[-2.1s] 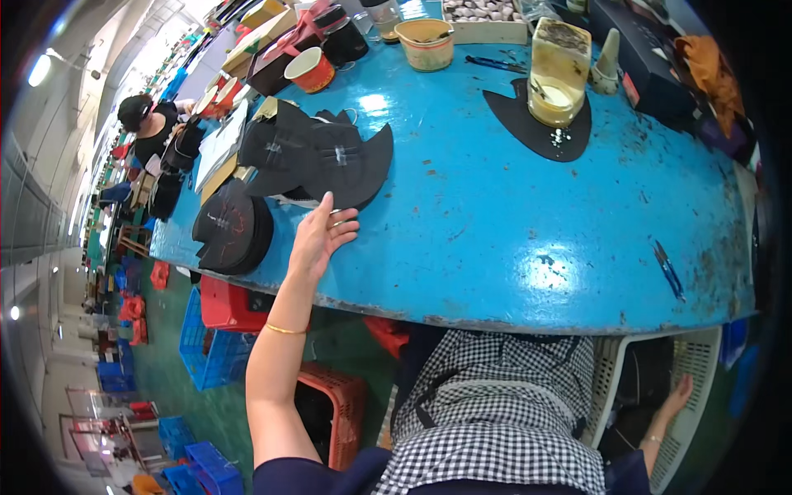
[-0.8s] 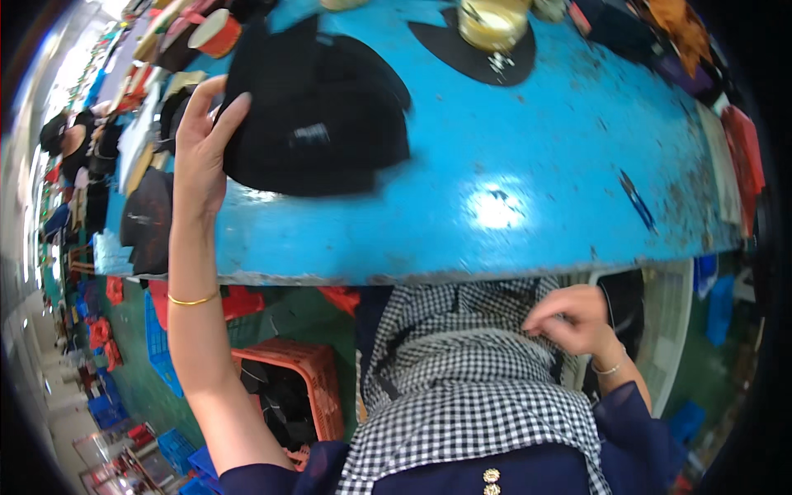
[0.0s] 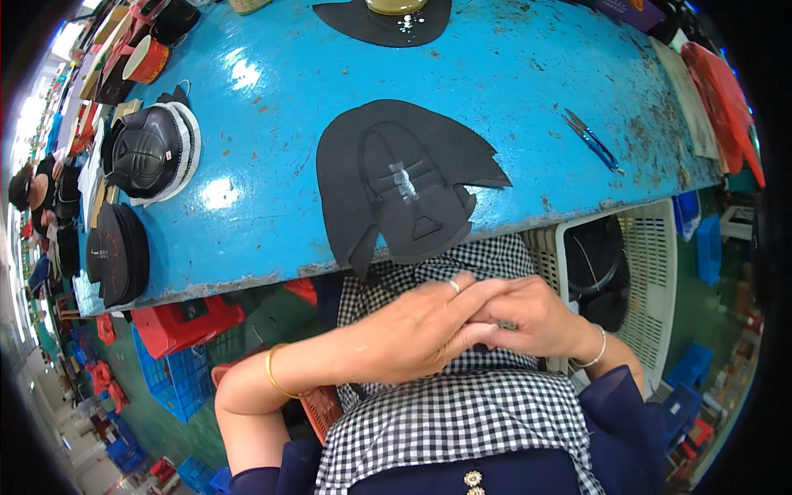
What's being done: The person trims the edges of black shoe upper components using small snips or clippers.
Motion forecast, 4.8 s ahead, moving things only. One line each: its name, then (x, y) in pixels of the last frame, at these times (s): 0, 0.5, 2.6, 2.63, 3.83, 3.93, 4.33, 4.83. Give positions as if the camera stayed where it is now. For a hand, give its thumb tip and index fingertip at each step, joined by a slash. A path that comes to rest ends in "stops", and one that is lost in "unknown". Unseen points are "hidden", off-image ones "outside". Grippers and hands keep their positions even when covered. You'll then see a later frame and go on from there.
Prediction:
blue-handled thread snips: (592, 140) (592, 140) (436, 176) (440, 173) (628, 132) (638, 131) (457, 177) (419, 175)
black tape strip: hidden (434, 341) (302, 229) (301, 229) (288, 226) (299, 238) (298, 256) (305, 238)
black leather vamp piece: (402, 179) (402, 179) (402, 179) (402, 179) (546, 106) (487, 123) stops
left hand: (480, 323)/(497, 285) (398, 352)/(392, 329) (387, 163)/(386, 152) (387, 162)/(386, 152) (386, 166)/(378, 162) (396, 188)/(389, 182) (389, 185)/(382, 171) (370, 169)/(363, 156)
right hand: (472, 331)/(478, 320) (474, 318)/(478, 314) (449, 183)/(446, 166) (448, 180)/(447, 162) (627, 104)/(603, 93) (635, 105)/(623, 98) (480, 171)/(471, 155) (439, 166)/(436, 152)

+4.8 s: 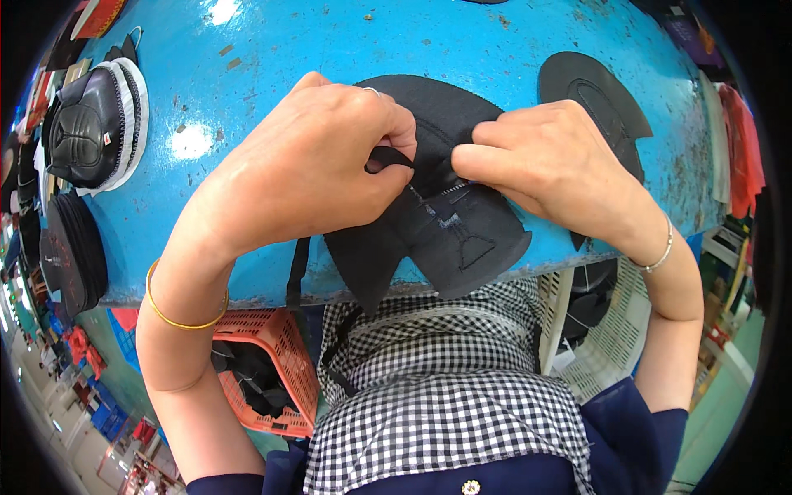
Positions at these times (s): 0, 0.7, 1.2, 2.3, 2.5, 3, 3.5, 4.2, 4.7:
blue-handled thread snips: (458, 187) (426, 261) hidden hidden hidden (640, 119) (661, 147) (625, 119) (614, 116)
black tape strip: (298, 266) (304, 257) (256, 211) (327, 256) (145, 246) (129, 213) (87, 254) (338, 238) (303, 267)
nested black shoe uppers with white lining: (95, 126) (95, 126) (95, 126) (95, 126) (95, 126) (129, 110) (177, 71) (430, 105) (357, 122)
black leather vamp piece: (431, 198) (431, 198) (492, 97) (617, 140) (607, 141) (583, 137) (594, 146) (563, 145) (536, 159)
left hand: (390, 169)/(383, 149) (386, 157)/(378, 140) (208, 34)/(223, 23) (245, 168)/(285, 133) (65, 162)/(61, 139) (72, 126)/(74, 129) unknown
right hand: (483, 176)/(486, 162) (468, 231)/(459, 204) (564, 114)/(552, 103) (671, 180)/(683, 157) (630, 180)/(630, 165) (618, 146)/(643, 108) (630, 148)/(629, 129) (600, 133)/(614, 99) (578, 141)/(593, 107)

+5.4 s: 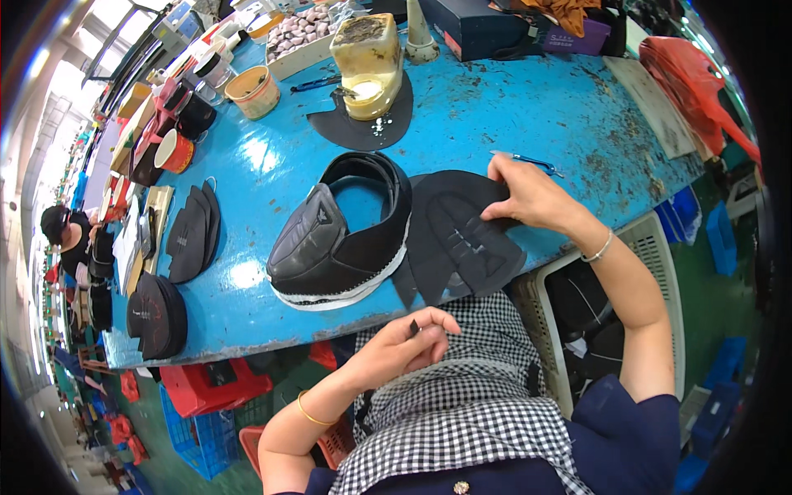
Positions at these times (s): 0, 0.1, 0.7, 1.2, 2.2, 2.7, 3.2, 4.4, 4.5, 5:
black tape strip: (413, 329) (409, 319) hidden hidden hidden (297, 345) hidden hidden hidden hidden
nested black shoe uppers with white lining: (339, 235) (339, 235) (339, 235) (339, 235) (339, 235) (339, 235) (342, 243) (349, 240) (351, 240) (470, 171)
black leather vamp piece: (448, 203) (448, 203) (448, 203) (550, 179) (438, 384) (381, 158) (374, 190) (385, 170) (385, 170) (540, 102)
black leather vamp piece: (462, 235) (477, 230) (443, 324) (380, 358) (415, 379) hidden hidden hidden hidden hidden
left hand: (440, 327)/(458, 331) (434, 318)/(455, 318) (431, 345)/(437, 318) (353, 373)/(362, 352) (414, 382)/(427, 368) (324, 322)/(287, 296) (326, 310)/(275, 277) (328, 312)/(278, 283) (326, 312)/(277, 283) (285, 314)/(262, 287)
right hand: (489, 213)/(496, 182) (502, 211)/(503, 187) (470, 306)/(456, 265) (583, 193)/(581, 182) (458, 418)/(418, 333) (400, 136)/(359, 125) (372, 171)/(360, 165) (395, 154)/(379, 111) (402, 171)/(391, 142) (543, 115)/(530, 90)

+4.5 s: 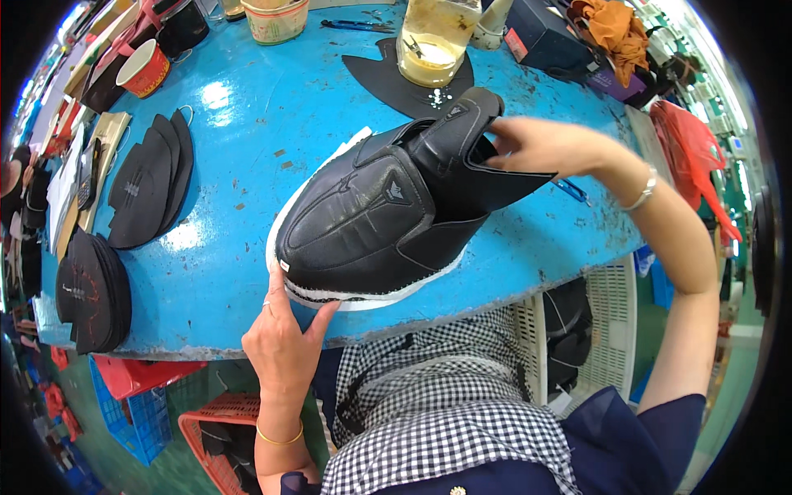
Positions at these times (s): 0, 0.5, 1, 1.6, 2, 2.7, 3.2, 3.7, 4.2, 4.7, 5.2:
blue-handled thread snips: (570, 189) (570, 189) (570, 189) (570, 189) (568, 179) (432, 316) (479, 257) (509, 217) (506, 254) (467, 283) (457, 250)
black tape strip: hidden hidden (186, 327) (198, 335) (210, 342) (394, 334) (269, 319) (387, 262) (432, 270) (421, 255) (416, 248)
nested black shoe uppers with white lining: (377, 220) (489, 169) (586, 128) stops
black leather vamp piece: (468, 155) (601, 139) (636, 140) (643, 142) stops
black leather vamp piece: (145, 183) (145, 183) (134, 180) (382, 235) (399, 246) (399, 246) (386, 244) (429, 267) (438, 274) stops
left hand: (333, 306)/(271, 263) (280, 306)/(251, 267) (184, 198)/(161, 176) (268, 264)/(304, 254) (250, 181)/(262, 156) (390, 297)/(387, 270) (299, 276)/(299, 271) (406, 280)/(401, 272) (434, 280)/(428, 271) (425, 267)/(413, 249) (414, 258)/(413, 250)
right hand: (483, 162)/(461, 122) (599, 151)/(585, 121) (626, 140)/(612, 147) (578, 198)/(580, 177) (563, 186)/(560, 174) (393, 348)/(384, 347) (435, 202)/(449, 159) (491, 239)/(498, 220) (500, 258)/(501, 249) (482, 279)/(482, 271) (461, 261)/(471, 238)

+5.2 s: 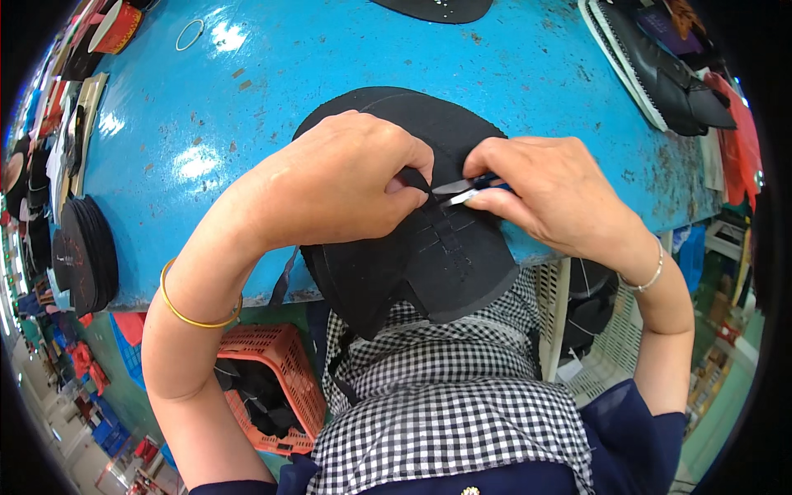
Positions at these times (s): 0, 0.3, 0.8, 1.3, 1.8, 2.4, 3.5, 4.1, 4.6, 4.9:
blue-handled thread snips: (468, 188) (486, 212) (508, 234) (689, 176) (462, 252) (457, 198) hidden (454, 227) (424, 192) (426, 176)
black tape strip: (412, 181) (402, 166) (253, 265) (416, 231) (388, 195) (387, 194) (270, 292) (296, 274) (299, 263) (297, 265)
black leather vamp piece: (431, 223) (431, 223) (464, 156) (581, 141) (581, 141) (581, 141) hidden hidden hidden hidden
black leather vamp piece: hidden hidden (364, 244) (364, 244) (364, 244) (364, 244) (609, 136) (567, 124) stops
left hand: (408, 194)/(408, 183) (404, 185)/(402, 172) (347, 134)/(355, 117) (417, 247)/(417, 238) (409, 215)/(393, 196) (394, 212)/(392, 200) (382, 200)/(364, 199) (388, 201)/(376, 181) (372, 180)/(366, 163) (364, 186)/(366, 170)
right hand: (473, 204)/(490, 173) (474, 222)/(489, 192) (515, 206)/(503, 165) (686, 173)/(674, 159) (492, 238)/(495, 231) (463, 215)/(476, 180) (671, 181)/(655, 145) (482, 219)/(486, 210) (453, 192)/(454, 179) (428, 194)/(444, 161)

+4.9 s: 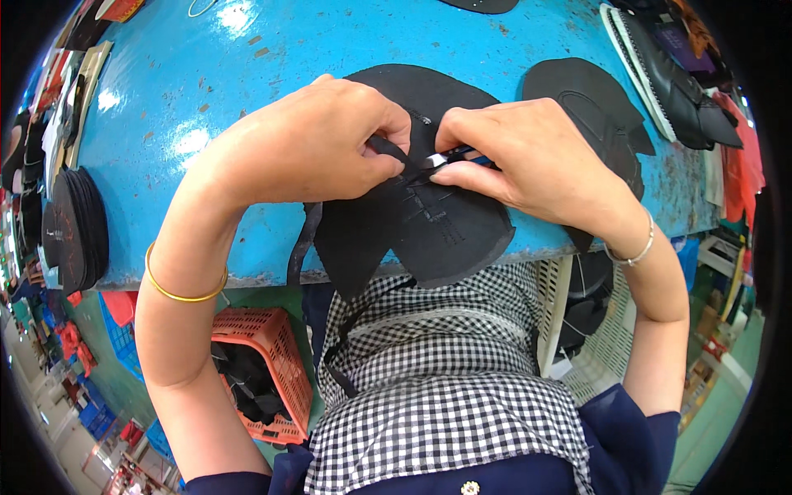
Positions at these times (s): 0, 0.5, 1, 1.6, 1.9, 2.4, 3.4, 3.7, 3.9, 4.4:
blue-handled thread snips: (448, 157) (394, 254) (444, 227) (499, 198) (477, 200) (457, 156) (608, 195) (635, 205) (622, 195) (640, 210)
black tape strip: (304, 241) (264, 223) (269, 265) (298, 259) (307, 241) (306, 246) (557, 355) (658, 403) hidden hidden
black leather vamp piece: (418, 188) (418, 188) (629, 122) (594, 120) (594, 120) (594, 120) hidden hidden hidden hidden
black leather vamp piece: hidden hidden (436, 177) (436, 177) (436, 177) (436, 177) (591, 46) (609, 159) (592, 148) (571, 158)
left hand: (382, 163)/(384, 147) (333, 73)/(340, 74) (392, 176)/(380, 171) (416, 179)/(407, 163) (401, 162)/(385, 146) (396, 161)/(391, 145) (576, 364)/(584, 344) (647, 413)/(662, 401) (654, 329)/(684, 301) (570, 109)/(543, 77)
right hand: (448, 176)/(466, 144) (434, 236)/(432, 207) (687, 165)/(675, 133) (514, 198)/(518, 186) (492, 196)/(500, 185) (461, 165)/(477, 135) (654, 90)/(629, 77) (623, 206)/(634, 182) (608, 214)/(611, 195) (616, 198)/(615, 187)

